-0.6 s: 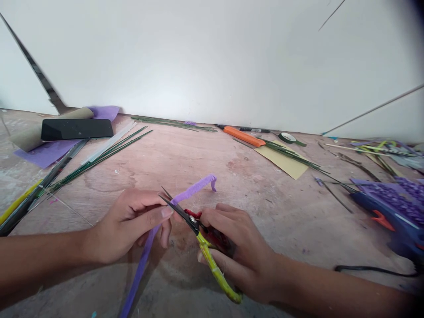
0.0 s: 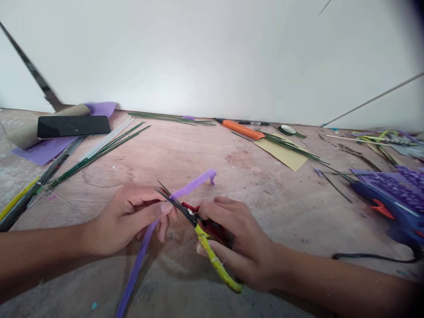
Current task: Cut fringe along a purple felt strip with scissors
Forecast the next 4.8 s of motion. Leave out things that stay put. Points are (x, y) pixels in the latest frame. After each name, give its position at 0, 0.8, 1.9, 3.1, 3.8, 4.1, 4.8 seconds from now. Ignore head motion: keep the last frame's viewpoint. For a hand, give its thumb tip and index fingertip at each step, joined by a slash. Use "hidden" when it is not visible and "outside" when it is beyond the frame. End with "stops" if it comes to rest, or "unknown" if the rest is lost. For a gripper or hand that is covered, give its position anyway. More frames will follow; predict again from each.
left hand: (173, 204)/(171, 228) (171, 199)/(165, 228) (172, 203)/(174, 224) (171, 199)/(170, 220) (171, 198)/(171, 221) (170, 196)/(166, 225) (171, 201)/(172, 222)

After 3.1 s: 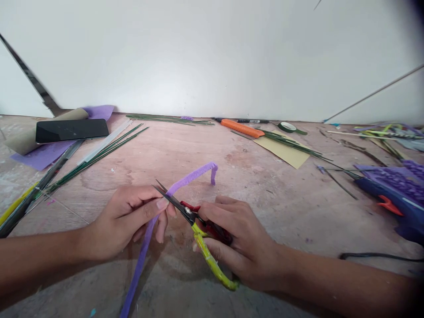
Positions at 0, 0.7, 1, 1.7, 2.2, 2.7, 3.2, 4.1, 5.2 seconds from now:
left hand: (169, 200)/(168, 222) (168, 199)/(169, 223) (167, 197)/(164, 227) (168, 203)/(169, 223) (169, 201)/(170, 223) (167, 196)/(161, 230) (168, 200)/(171, 220) (168, 200)/(160, 235) (168, 200)/(169, 222)

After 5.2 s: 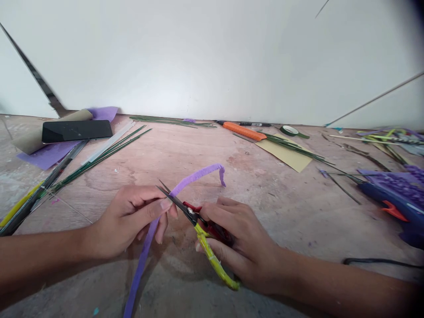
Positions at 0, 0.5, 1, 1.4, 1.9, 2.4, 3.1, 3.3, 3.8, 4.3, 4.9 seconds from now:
left hand: (172, 201)/(173, 223) (176, 203)/(175, 223) (174, 202)/(168, 233) (175, 202)/(170, 232) (173, 202)/(163, 231) (175, 205)/(165, 233) (174, 204)/(167, 235) (173, 203)/(165, 234) (175, 206)/(171, 236) (172, 204)/(169, 234) (175, 205)/(175, 231)

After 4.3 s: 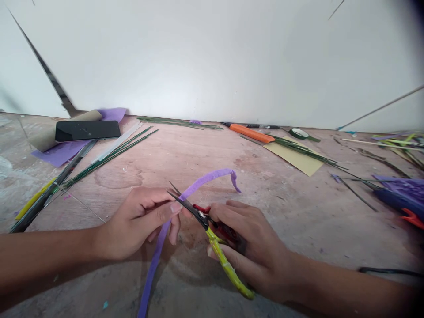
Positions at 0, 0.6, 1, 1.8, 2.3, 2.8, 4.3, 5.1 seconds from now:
left hand: (181, 203)/(179, 233) (185, 205)/(184, 231) (185, 205)/(181, 231) (182, 204)/(177, 232) (182, 208)/(178, 239) (182, 208)/(176, 238) (179, 203)/(183, 226) (183, 207)/(181, 234)

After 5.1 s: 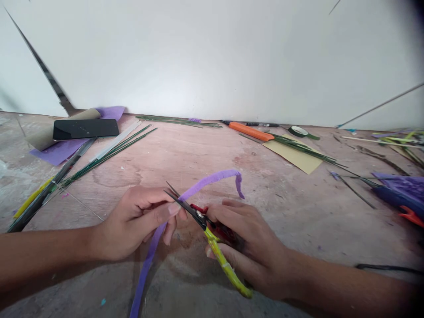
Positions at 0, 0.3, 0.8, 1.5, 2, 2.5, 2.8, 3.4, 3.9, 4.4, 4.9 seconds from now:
purple felt strip: (182, 198) (183, 196) (179, 194) (180, 194) (182, 196) (175, 190) (180, 194) stops
left hand: (180, 205)/(178, 232) (182, 203)/(180, 227) (178, 202)/(175, 227) (180, 202)/(180, 223) (181, 204)/(181, 224) (175, 194)/(175, 220) (179, 199)/(179, 222) (180, 204)/(183, 226) (179, 202)/(184, 223) (181, 204)/(175, 235) (180, 202)/(184, 222)

